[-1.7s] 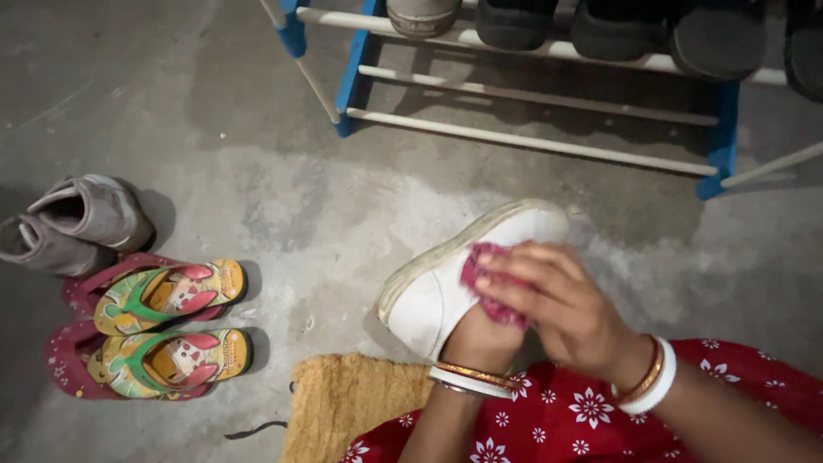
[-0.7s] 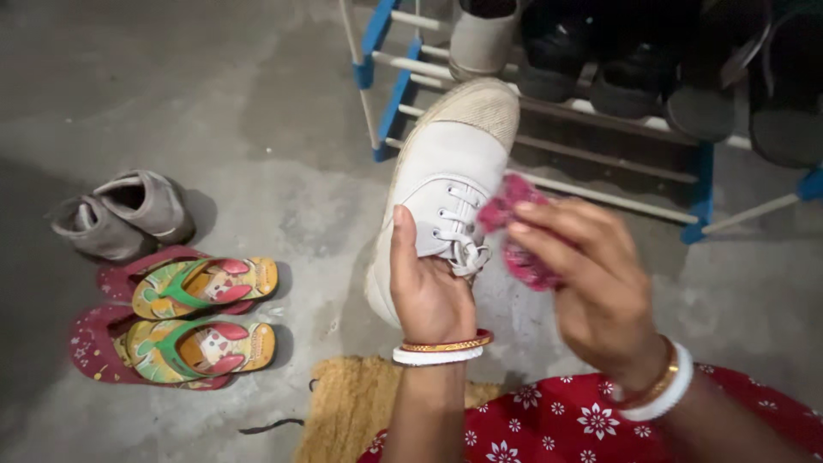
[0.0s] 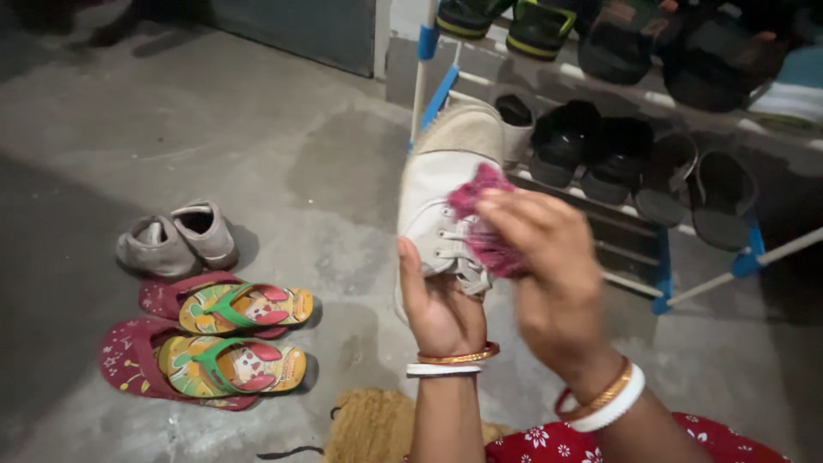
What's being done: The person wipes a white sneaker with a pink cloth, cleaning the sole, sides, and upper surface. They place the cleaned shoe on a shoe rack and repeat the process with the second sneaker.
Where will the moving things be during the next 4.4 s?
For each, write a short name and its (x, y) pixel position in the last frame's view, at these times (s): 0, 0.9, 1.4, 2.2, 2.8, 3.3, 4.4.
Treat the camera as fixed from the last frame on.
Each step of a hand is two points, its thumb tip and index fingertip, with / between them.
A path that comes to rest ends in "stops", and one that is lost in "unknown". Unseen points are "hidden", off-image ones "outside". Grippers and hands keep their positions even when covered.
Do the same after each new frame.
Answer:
white lace-up sneaker: (444, 208) (434, 216) (419, 217) (427, 229) (432, 228) (423, 230) (423, 226)
pink cloth: (489, 221) (469, 256) (441, 239) (450, 221) (472, 227) (487, 274) (484, 282)
left hand: (396, 242)/(435, 201) (398, 255)/(432, 218) (405, 256)/(441, 216) (404, 257)/(439, 216) (398, 256)/(434, 214) (389, 257)/(416, 220) (389, 261)/(419, 224)
right hand: (530, 266)/(492, 210) (491, 288)/(460, 244) (475, 275)/(441, 226) (467, 254)/(446, 190) (491, 255)/(479, 189) (507, 287)/(479, 244) (500, 305)/(476, 251)

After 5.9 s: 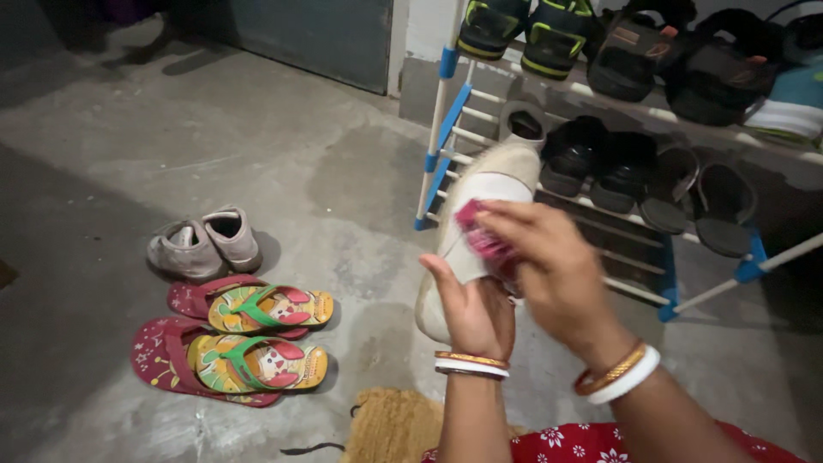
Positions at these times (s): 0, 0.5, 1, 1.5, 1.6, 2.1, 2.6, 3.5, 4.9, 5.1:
white lace-up sneaker: (468, 234) (452, 225) (455, 229) (460, 230) (462, 224) (461, 218) (450, 225) (443, 232) (448, 221) (457, 232)
pink cloth: (486, 234) (525, 257) (493, 249) (460, 217) (484, 212) (488, 219) (511, 216) (491, 233) (508, 316) (537, 259)
left hand: (419, 258)/(481, 213) (380, 262)/(451, 208) (388, 258)/(460, 208) (396, 262)/(457, 208) (392, 264)/(462, 207) (424, 252)/(456, 212) (411, 257)/(442, 221) (407, 261)/(443, 224) (395, 258)/(434, 220) (408, 257)/(454, 215)
right hand: (531, 258)/(485, 219) (557, 270)/(522, 230) (527, 279)/(489, 242) (489, 242)/(458, 209) (510, 244)/(480, 199) (509, 255)/(482, 205) (527, 247)/(517, 188) (500, 273)/(486, 211) (511, 313)/(495, 279) (556, 287)/(540, 236)

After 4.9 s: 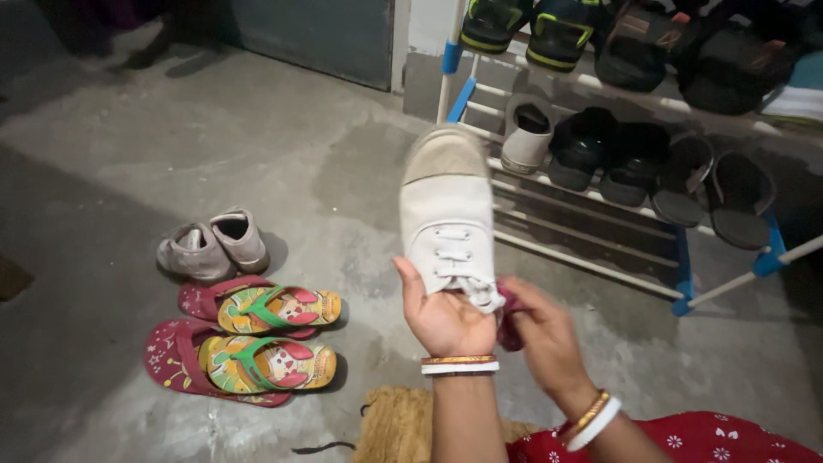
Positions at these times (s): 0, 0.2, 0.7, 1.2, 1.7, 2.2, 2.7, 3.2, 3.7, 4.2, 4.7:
white lace-up sneaker: (447, 221) (456, 232) (459, 254) (474, 288) (463, 310) (473, 323) (486, 309) (481, 278) (479, 274) (510, 264) (492, 236)
pink cloth: (509, 315) (537, 258) (547, 271) (515, 266) (508, 292) (495, 303) (527, 284) (548, 274) (542, 275) (546, 248) (535, 246)
left hand: (394, 259)/(434, 220) (407, 258)/(453, 215) (529, 271)/(523, 250) (541, 300)/(534, 253) (520, 300)/(510, 284) (534, 298)/(539, 295) (525, 291)/(518, 281) (527, 293)/(523, 268) (532, 295)/(525, 265) (565, 291)/(555, 250) (541, 282)/(522, 230)
right hand: (512, 312)/(496, 278) (557, 286)/(539, 234) (562, 284)/(546, 243) (544, 289)/(509, 259) (533, 328)/(504, 289) (523, 334)/(497, 313) (552, 309)/(529, 273) (568, 292)/(550, 251) (560, 295)/(539, 259) (534, 287)/(540, 224) (528, 273)/(536, 233)

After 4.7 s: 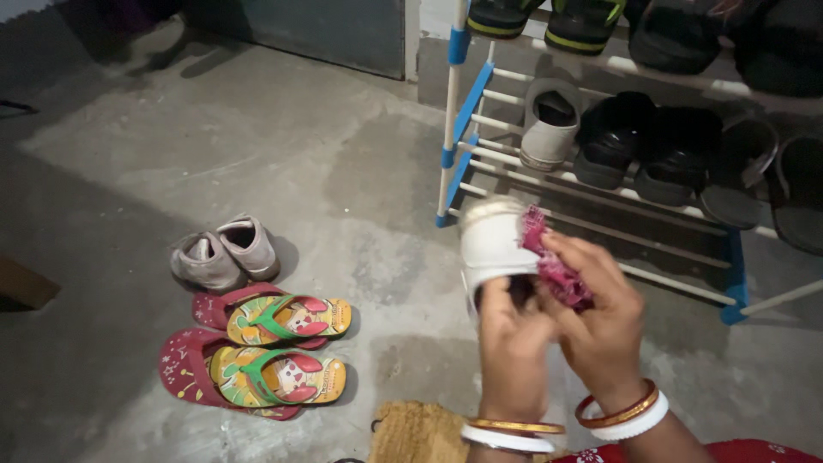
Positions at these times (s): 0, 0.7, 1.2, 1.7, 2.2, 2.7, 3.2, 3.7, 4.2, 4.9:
white lace-up sneaker: (499, 251) (472, 256) (464, 270) (451, 273) (460, 265) (467, 290) (482, 294) (514, 309) (513, 324) (523, 321)
pink cloth: (550, 260) (501, 269) (488, 258) (488, 263) (531, 291) (516, 265) (543, 322) (525, 312) (553, 270) (579, 301)
left hand: (556, 306)/(534, 243) (438, 267)/(468, 240) (447, 265)/(484, 249) (423, 267)/(477, 243) (414, 265)/(474, 240) (508, 265)/(513, 303) (511, 277)/(494, 320) (491, 298)/(473, 336) (487, 312)/(465, 345) (495, 299)/(473, 336)
right hand: (543, 290)/(551, 246) (515, 312)/(505, 269) (504, 300)/(490, 263) (511, 309)/(499, 272) (541, 324)/(530, 301) (536, 269)/(516, 246) (549, 319)/(525, 292) (560, 347)/(527, 324) (567, 268)/(546, 240) (610, 307)/(585, 280)

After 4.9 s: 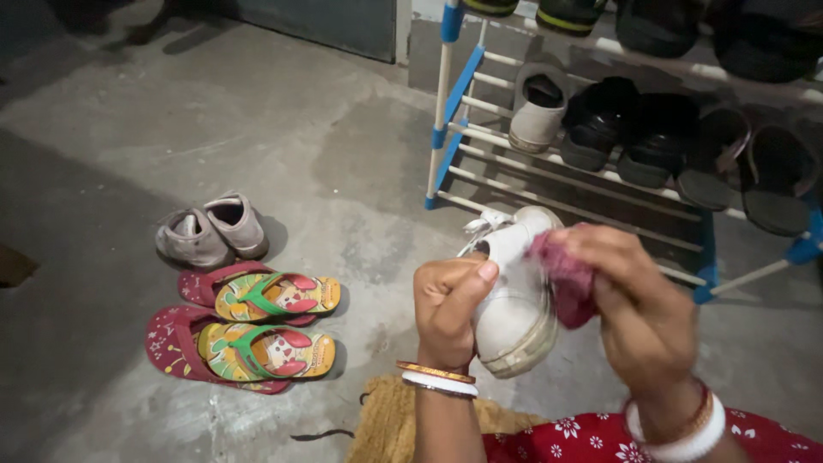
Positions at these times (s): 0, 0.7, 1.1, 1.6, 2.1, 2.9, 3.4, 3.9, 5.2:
white lace-up sneaker: (512, 293) (507, 289) (490, 285) (493, 288) (496, 295) (513, 296) (499, 287) (488, 256) (470, 274)
pink cloth: (566, 273) (553, 271) (527, 251) (533, 249) (545, 244) (538, 272) (552, 258) (548, 287) (500, 289)
left hand: (485, 272)/(463, 308) (472, 271)/(461, 309) (448, 270)/(444, 309) (437, 283)/(449, 317) (450, 284)/(449, 322) (520, 259)/(499, 303) (527, 238)/(531, 263) (468, 223)/(491, 248) (431, 263)/(450, 251)
right hand: (596, 279)/(572, 252) (588, 276)/(561, 258) (552, 262)/(527, 238) (554, 280)/(530, 256) (568, 267)/(544, 243) (552, 285)/(530, 259) (570, 276)/(557, 237) (576, 304)/(553, 271) (521, 310)/(504, 285)

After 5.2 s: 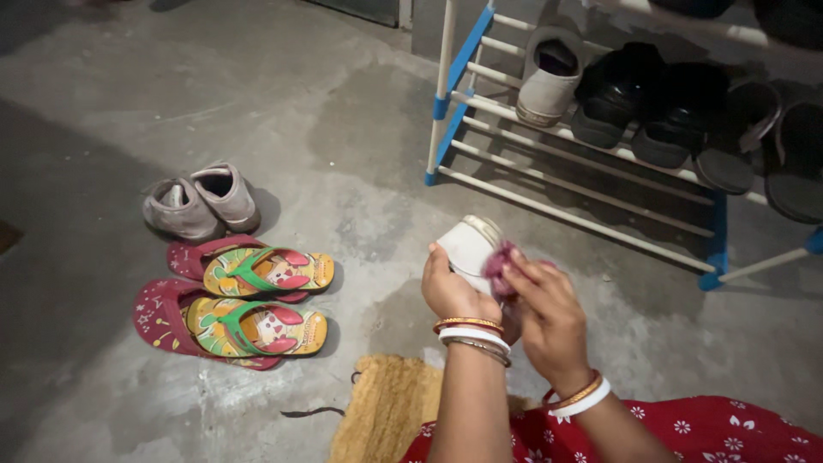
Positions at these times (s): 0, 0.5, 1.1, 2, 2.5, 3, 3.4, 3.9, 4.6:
white lace-up sneaker: (472, 253) (460, 260) (473, 255) (464, 260) (460, 266) (464, 260) (474, 248) (474, 250) (460, 244)
pink cloth: (503, 270) (493, 258) (505, 252) (519, 301) (511, 292) (527, 255) (579, 240) (564, 241) (545, 214)
left hand: (431, 242)/(451, 229) (425, 252)/(444, 237) (459, 231)/(470, 228) (500, 279)/(482, 289) (490, 302)/(485, 298) (509, 283)/(509, 275) (506, 270)/(512, 246) (514, 261)/(506, 253) (487, 246)/(486, 253)
right hand: (524, 293)/(507, 266) (503, 290)/(492, 257) (510, 284)/(502, 248) (535, 312)/(522, 281) (523, 302)/(515, 271) (539, 286)/(525, 250) (597, 264)/(596, 221) (581, 251)/(566, 209) (572, 230)/(545, 188)

